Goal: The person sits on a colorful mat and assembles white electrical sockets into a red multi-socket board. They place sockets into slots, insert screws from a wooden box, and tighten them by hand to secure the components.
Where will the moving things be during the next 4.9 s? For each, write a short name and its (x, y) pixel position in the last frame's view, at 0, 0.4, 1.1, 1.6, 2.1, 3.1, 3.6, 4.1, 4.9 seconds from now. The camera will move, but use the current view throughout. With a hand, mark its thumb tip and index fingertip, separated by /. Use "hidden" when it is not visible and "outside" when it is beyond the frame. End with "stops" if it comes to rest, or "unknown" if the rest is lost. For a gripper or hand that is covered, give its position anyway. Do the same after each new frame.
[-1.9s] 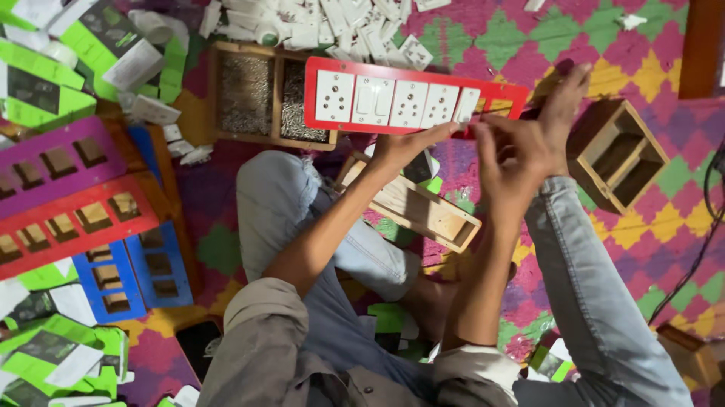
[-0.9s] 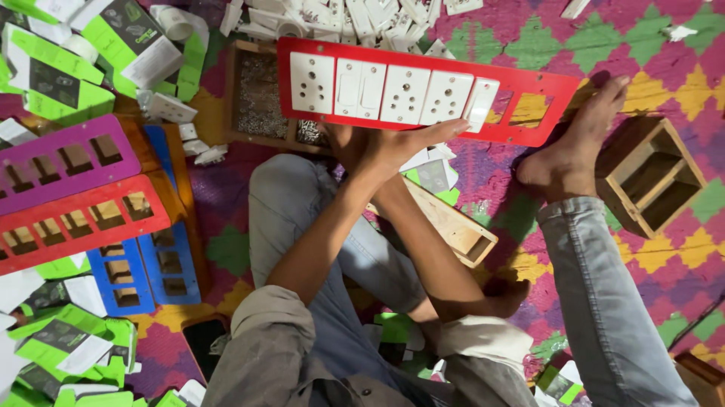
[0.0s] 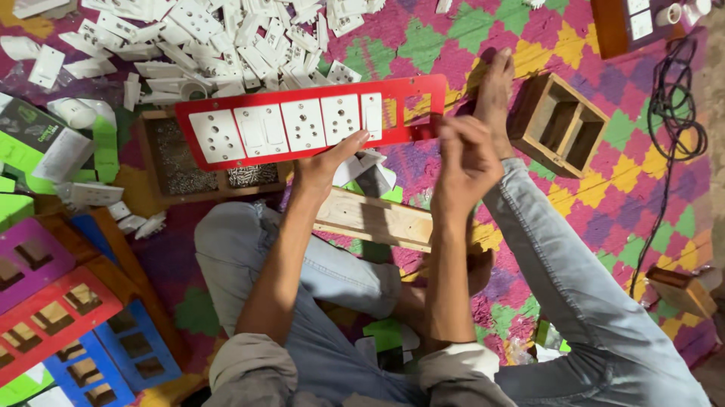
red multi-socket board: (314, 122) (320, 131) (329, 138) (341, 146) (327, 163) (413, 193) (410, 196) (409, 195) (416, 201)
narrow white switch: (372, 116) (383, 124) (393, 136) (399, 142) (415, 157) (463, 215) (461, 214) (459, 211) (464, 208)
small metal screw: (458, 115) (387, 115) hidden hidden hidden hidden hidden hidden hidden
left hand: (361, 141)/(354, 120) (371, 147)/(364, 128) (380, 159)/(376, 139) (387, 162)/(385, 144) (391, 181)/(385, 160) (438, 218)/(463, 170) (437, 216)/(459, 168) (435, 216)/(453, 168) (448, 230)/(450, 168)
right hand: (444, 130)/(449, 123) (392, 123)/(396, 111) (395, 135)/(406, 100) (403, 140)/(410, 115) (436, 157)/(434, 131) (477, 204)/(467, 198) (473, 206)/(464, 195) (471, 203)/(466, 187) (474, 199)/(472, 184)

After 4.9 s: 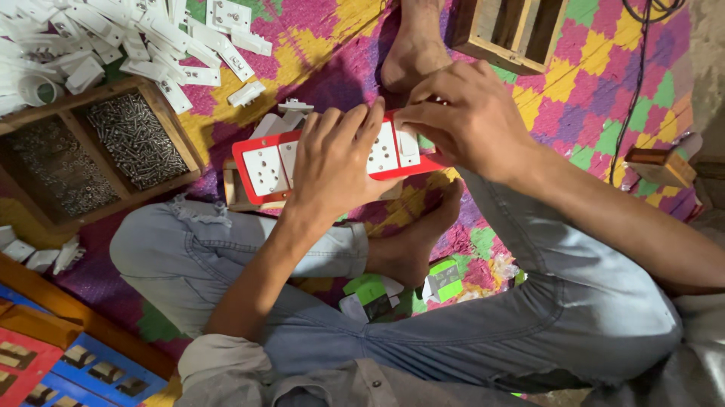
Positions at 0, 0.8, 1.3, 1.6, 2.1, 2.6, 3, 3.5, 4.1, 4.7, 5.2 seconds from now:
red multi-socket board: (349, 150) (358, 145) (354, 132) (348, 128) (295, 107) (297, 114) (316, 119) (330, 136) (343, 151) (342, 138) (336, 131)
narrow white switch: (407, 144) (402, 140) (450, 120) (482, 107) (436, 161) (424, 160) (419, 158) (409, 153) (393, 146) (383, 131) (374, 121)
left hand: (397, 172)/(378, 101) (407, 186)/(394, 108) (402, 167)/(382, 91) (395, 158)/(367, 84) (332, 124)/(296, 57) (330, 129)/(304, 66) (356, 141)/(341, 72) (363, 155)/(359, 95) (381, 165)/(367, 106) (379, 171)/(383, 108) (379, 166)/(386, 100)
right hand: (413, 132)/(405, 116) (420, 131)/(406, 110) (421, 138)/(417, 126) (445, 101)/(446, 92) unknown

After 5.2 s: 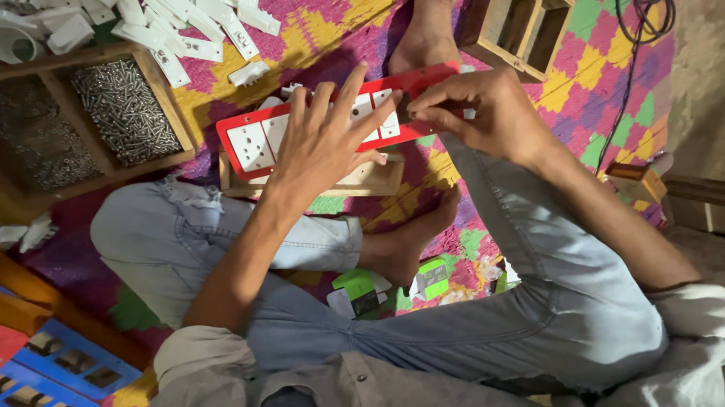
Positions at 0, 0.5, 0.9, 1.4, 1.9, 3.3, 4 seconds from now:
narrow white switch: (386, 115) (383, 108) (382, 106) (379, 103) (378, 101) (381, 102) (372, 97)
left hand: (380, 162)/(395, 95) (381, 151)/(391, 86) (383, 148)/(392, 81) (380, 144)/(388, 75) (382, 146)/(391, 74) (376, 138)/(384, 81) (387, 152)/(388, 89)
right hand: (428, 111)/(418, 103) (412, 121)/(404, 119) (406, 126)/(401, 122) (404, 122)/(397, 117) (404, 127)/(399, 118) (405, 118)/(402, 110) (399, 128)/(393, 108)

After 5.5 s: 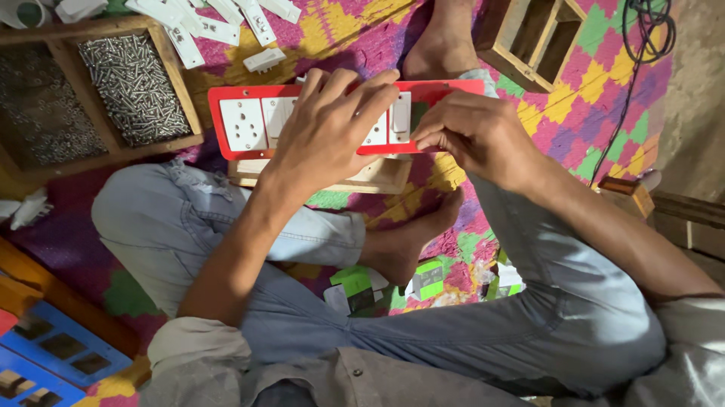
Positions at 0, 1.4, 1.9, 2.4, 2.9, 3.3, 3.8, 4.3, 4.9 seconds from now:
red multi-socket board: (347, 118) (347, 119) (351, 119) (358, 130) (361, 132) (360, 132) (368, 128) (379, 128) (382, 117)
narrow white switch: (400, 118) (406, 105) (404, 104) (403, 117) (404, 119) (402, 118) (415, 120) (423, 132) hidden
left hand: (384, 153)/(390, 90) (391, 146)/(387, 81) (396, 157)/(393, 83) (403, 167)/(392, 97) (402, 170)/(392, 101) (401, 168)/(391, 99) (410, 164)/(410, 98) (411, 145)/(414, 118) (420, 128)/(432, 90)
right hand: (425, 139)/(419, 131) (417, 137)/(409, 125) (412, 154)/(408, 125) (425, 146)/(412, 130) (426, 146)/(411, 130) (436, 149)/(409, 132) (431, 145)/(419, 132) (410, 115)/(391, 106) (183, 48)/(161, 39)

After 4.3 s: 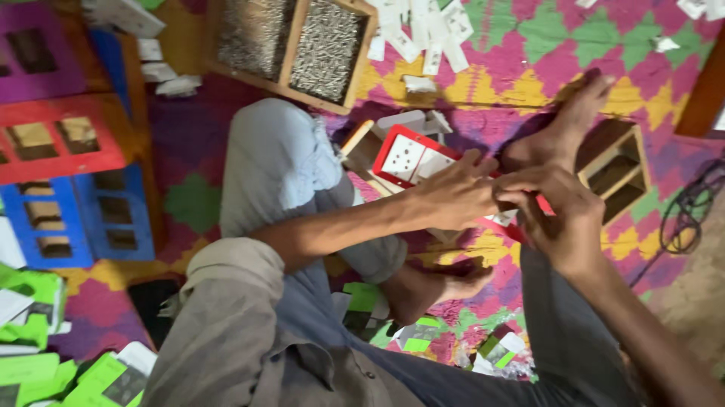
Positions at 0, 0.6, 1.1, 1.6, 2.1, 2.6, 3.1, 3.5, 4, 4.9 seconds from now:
red multi-socket board: (470, 190) (465, 182) (465, 180) (459, 178) (432, 175) (417, 175) stops
narrow white switch: (505, 213) hidden hidden (501, 198) (468, 196) (454, 197) stops
small metal screw: hidden hidden hidden (349, 48) (493, 113) (482, 209) (463, 195) (461, 196) (460, 194) hidden
left hand: (476, 217)/(492, 197) (492, 207)/(518, 184) (488, 211)/(517, 196) (480, 209)/(501, 189) (435, 205)/(467, 174) (436, 209)/(459, 177) (434, 211)/(456, 180) (435, 212)/(454, 183) (439, 214)/(454, 183) (434, 208)/(454, 183)
right hand: (516, 195)/(511, 181) (370, 50)/(363, 35) (357, 41)/(341, 26) (365, 49)/(359, 41) (519, 112)/(516, 106) (492, 213)/(493, 207) (467, 202)/(471, 194) (465, 202)/(469, 193) stops

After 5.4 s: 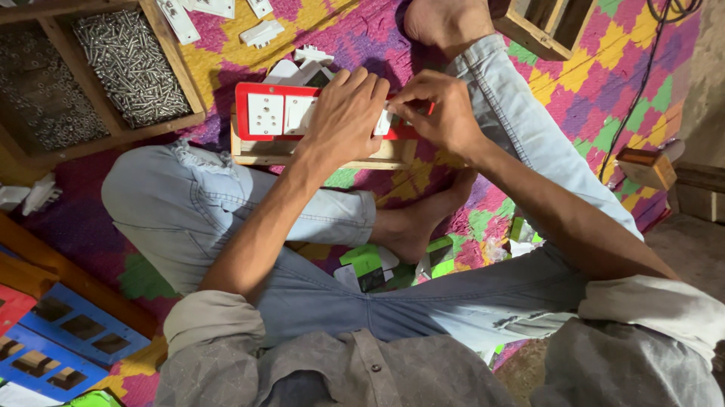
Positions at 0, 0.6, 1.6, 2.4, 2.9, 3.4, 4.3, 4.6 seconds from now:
narrow white switch: (384, 120) (384, 121) (416, 116) (421, 145) (421, 149) (428, 149) stops
left hand: (376, 137)/(375, 100) (367, 119)/(379, 96) (399, 133)/(402, 134) (395, 171)/(393, 175) (389, 178)/(394, 180) stops
right hand: (400, 111)/(394, 101) (396, 114)/(395, 102) (423, 149)/(443, 164) (446, 211)/(461, 221) (445, 220)/(465, 228) (445, 213)/(466, 225) (454, 212)/(468, 222) (449, 206)/(463, 215)

